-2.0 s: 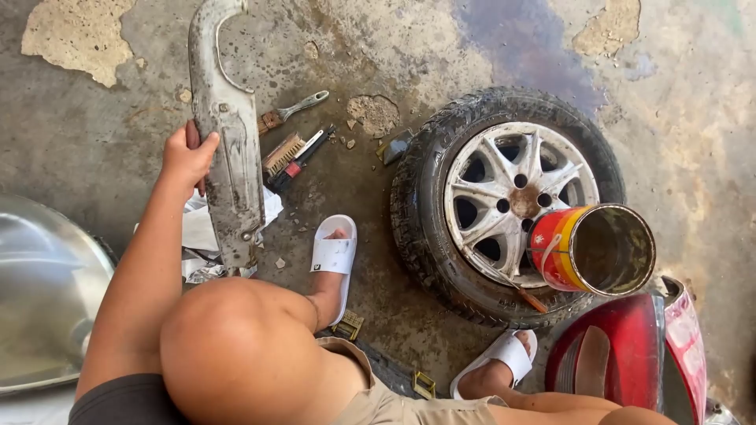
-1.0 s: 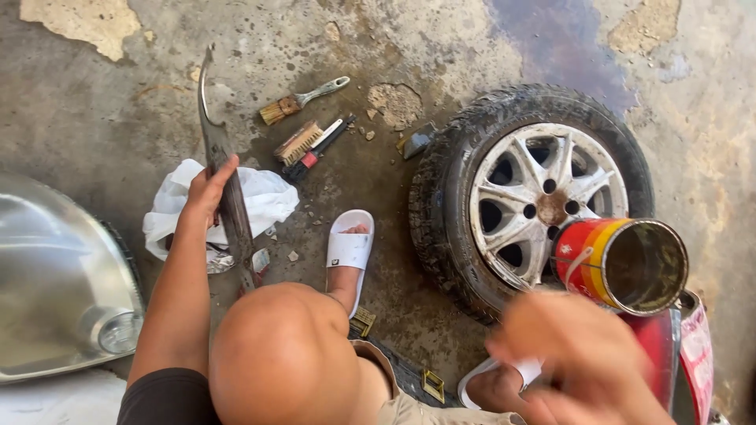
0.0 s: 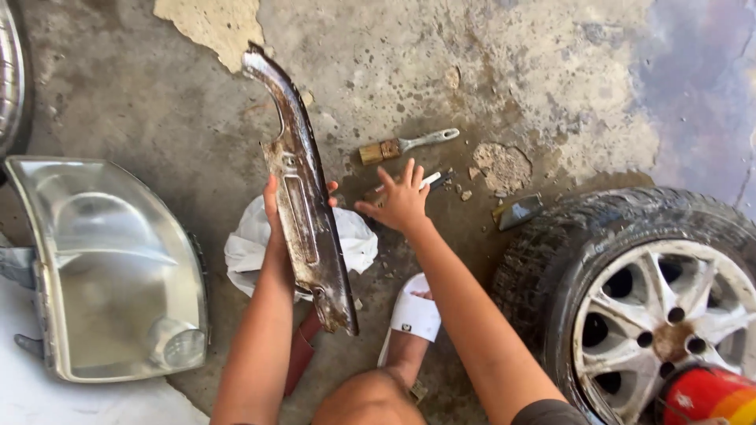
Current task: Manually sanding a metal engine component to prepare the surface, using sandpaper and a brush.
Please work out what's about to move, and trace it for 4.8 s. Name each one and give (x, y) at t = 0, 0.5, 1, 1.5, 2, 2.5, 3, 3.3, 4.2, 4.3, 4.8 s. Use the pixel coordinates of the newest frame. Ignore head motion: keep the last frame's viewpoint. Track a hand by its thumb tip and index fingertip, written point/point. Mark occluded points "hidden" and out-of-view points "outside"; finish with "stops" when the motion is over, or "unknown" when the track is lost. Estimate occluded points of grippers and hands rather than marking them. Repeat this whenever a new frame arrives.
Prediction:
long curved metal chain guard: (301, 195) (336, 183) (676, 334) (621, 395) (650, 396) (629, 389) outside (621, 379) (614, 342) (620, 343) (616, 390)
wooden block scrub brush: (414, 209) (452, 214) outside outside outside outside outside outside (659, 347) (648, 349) outside
left hand: (267, 174)/(322, 173) (296, 151)/(361, 156) (698, 265)/(726, 310) (655, 352)/(658, 365) (674, 360)/(688, 367) (641, 342)/(666, 374) (690, 389)/(723, 412) (635, 346)/(644, 348) (643, 305)/(658, 329) (647, 307)/(663, 330) (681, 336)/(700, 355)
right hand: (356, 209)/(382, 173) (420, 236)/(450, 194) outside outside outside outside outside outside (635, 355)/(657, 341) (625, 358)/(643, 341) outside

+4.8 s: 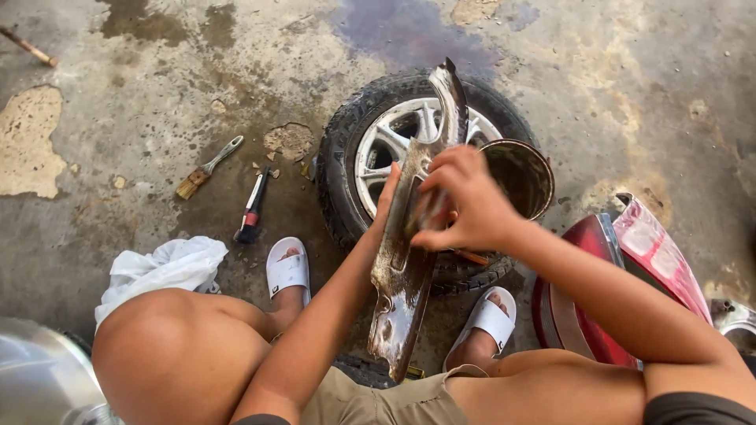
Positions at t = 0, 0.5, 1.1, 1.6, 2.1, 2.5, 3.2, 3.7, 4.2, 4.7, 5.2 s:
long curved metal chain guard: (411, 218) (420, 225) (420, 200) (408, 195) (413, 200) (396, 164) (385, 155) (368, 154) (360, 150) (356, 137) (377, 146)
wooden block scrub brush: (430, 210) (446, 165) (450, 175) (428, 224) (472, 149) (498, 172) (520, 161) (407, 248) (411, 233) (408, 242) (410, 199)
left hand: (408, 154)/(447, 161) (411, 159)/(450, 165) (406, 162)/(440, 167) (394, 154)/(416, 163) (404, 165)/(430, 165) (382, 151)/(408, 154) (377, 150)/(402, 149) (354, 139)/(383, 138) (350, 151)/(364, 110) (356, 154)/(361, 106) (374, 173)/(384, 122)
right hand: (413, 240)/(428, 187) (417, 200)/(438, 155) (430, 220)/(441, 168) (418, 254)/(421, 203) (450, 171)/(477, 129) (479, 191)/(493, 164) (484, 168)/(512, 156) (406, 293)/(400, 233) (405, 268)/(406, 227) (408, 273)/(409, 244) (397, 241)/(410, 206)

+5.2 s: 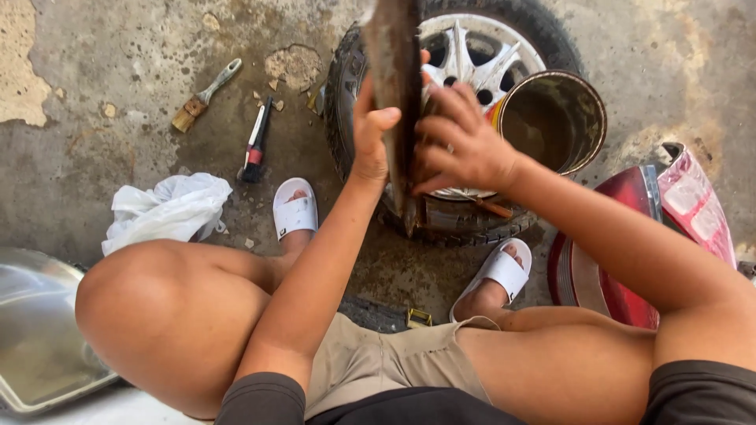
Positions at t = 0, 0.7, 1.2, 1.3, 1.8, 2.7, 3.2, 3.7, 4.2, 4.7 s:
long curved metal chain guard: (396, 83) (359, 79) (368, 84) (398, 81) (361, 84) (341, 93) (329, 82) (315, 78) (399, 115) (420, 115)
wooden block scrub brush: (428, 148) (424, 192) (422, 197) (423, 153) (429, 187) (451, 170) (469, 185) (482, 165) (429, 105) (474, 68)
left hand: (391, 116)/(405, 54) (359, 99)/(365, 36) (366, 111)/(373, 51) (392, 124)/(404, 67) (352, 94)/(358, 33) (311, 83)/(326, 20) (292, 75)/(315, 17) (337, 121)/(339, 62) (388, 113)/(410, 112) (421, 113)/(437, 109)
right hand: (411, 194)/(427, 156) (418, 219)/(424, 192) (421, 229)/(424, 199) (417, 201)/(423, 165) (420, 226)/(429, 190) (428, 224)/(446, 174) (444, 230)/(462, 190) (451, 182)/(477, 150) (405, 151)/(420, 101) (432, 112)/(464, 73)

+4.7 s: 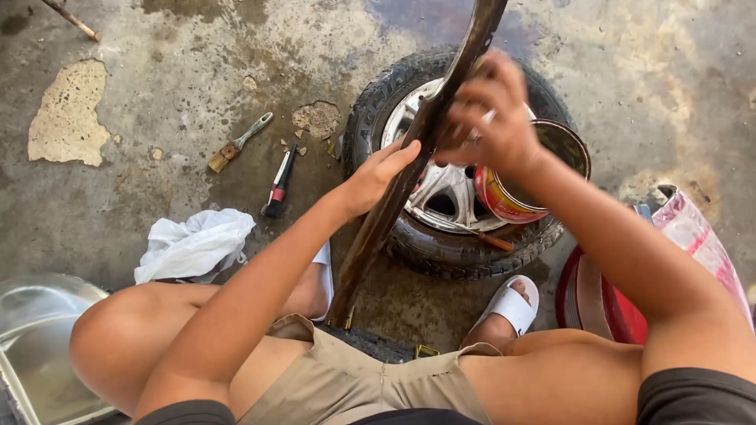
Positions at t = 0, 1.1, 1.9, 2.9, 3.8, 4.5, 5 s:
long curved metal chain guard: (416, 153) (422, 178) (421, 180) (421, 172) (417, 182) (369, 124) (303, 96)
wooden block scrub brush: (463, 112) (500, 103) (497, 90) (500, 84) (516, 43) (405, 159) (439, 212)
left hand: (416, 152)/(432, 148) (411, 179)/(420, 197) (411, 172)/(421, 203) (413, 163)/(428, 191) (411, 162)/(432, 197) (335, 94)/(371, 84) (276, 90)/(293, 72)
right hand: (428, 151)/(454, 117) (455, 137)/(495, 111) (458, 123)/(494, 91) (464, 105)/(498, 76) (467, 65)/(511, 36) (387, 206)/(404, 166) (425, 233)/(430, 207)

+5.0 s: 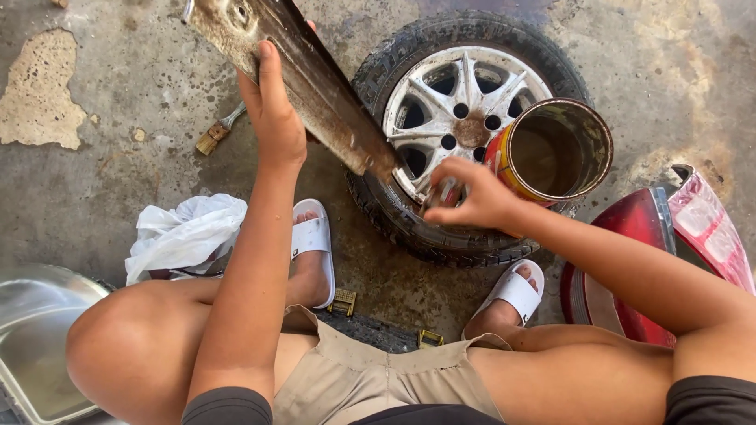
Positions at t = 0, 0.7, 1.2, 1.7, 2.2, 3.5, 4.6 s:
long curved metal chain guard: (295, 65) (316, 56) (294, 50) (223, 148) (190, 193) (203, 188) hidden
wooden block scrub brush: (444, 195) (444, 212) (432, 220) (431, 219) (407, 208) (280, 171) hidden
left hand: (265, 58)/(285, 36) (316, 77)/(331, 99) (304, 75)/(301, 86) unknown
right hand: (430, 217)/(435, 188) (427, 241)/(437, 208) (425, 246)/(428, 214) (425, 249)/(426, 211) (393, 240)/(397, 202) (278, 188)/(288, 178) (697, 335)/(685, 349)

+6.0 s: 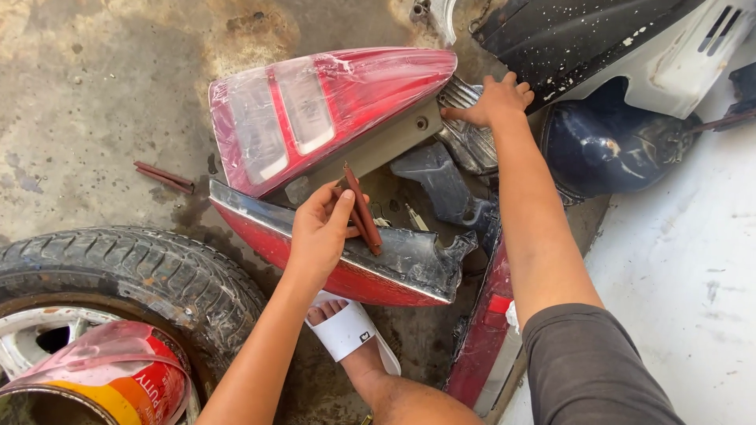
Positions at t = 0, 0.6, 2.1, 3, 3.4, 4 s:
folded red-brown sandpaper: (360, 209) (339, 147) (348, 100) (373, 109) (207, 154) outside
finned metal engine cover: (472, 124) (482, 126) (526, 125) (557, 95) (485, 63) (179, 353)
red tail light with clear panels: (325, 112) (334, 101) (345, 91) (350, 96) (313, 134) (313, 134)
left hand: (348, 195)/(357, 187) (347, 157)/(344, 154) (351, 137)/(332, 86) (374, 140)/(357, 96) (270, 158)/(242, 143) (171, 405)/(151, 424)
right hand: (442, 114)/(490, 85) (454, 112)/(498, 86) (532, 112)/(559, 110) (575, 99)/(607, 93) (627, 46)/outside (141, 350)/(182, 288)

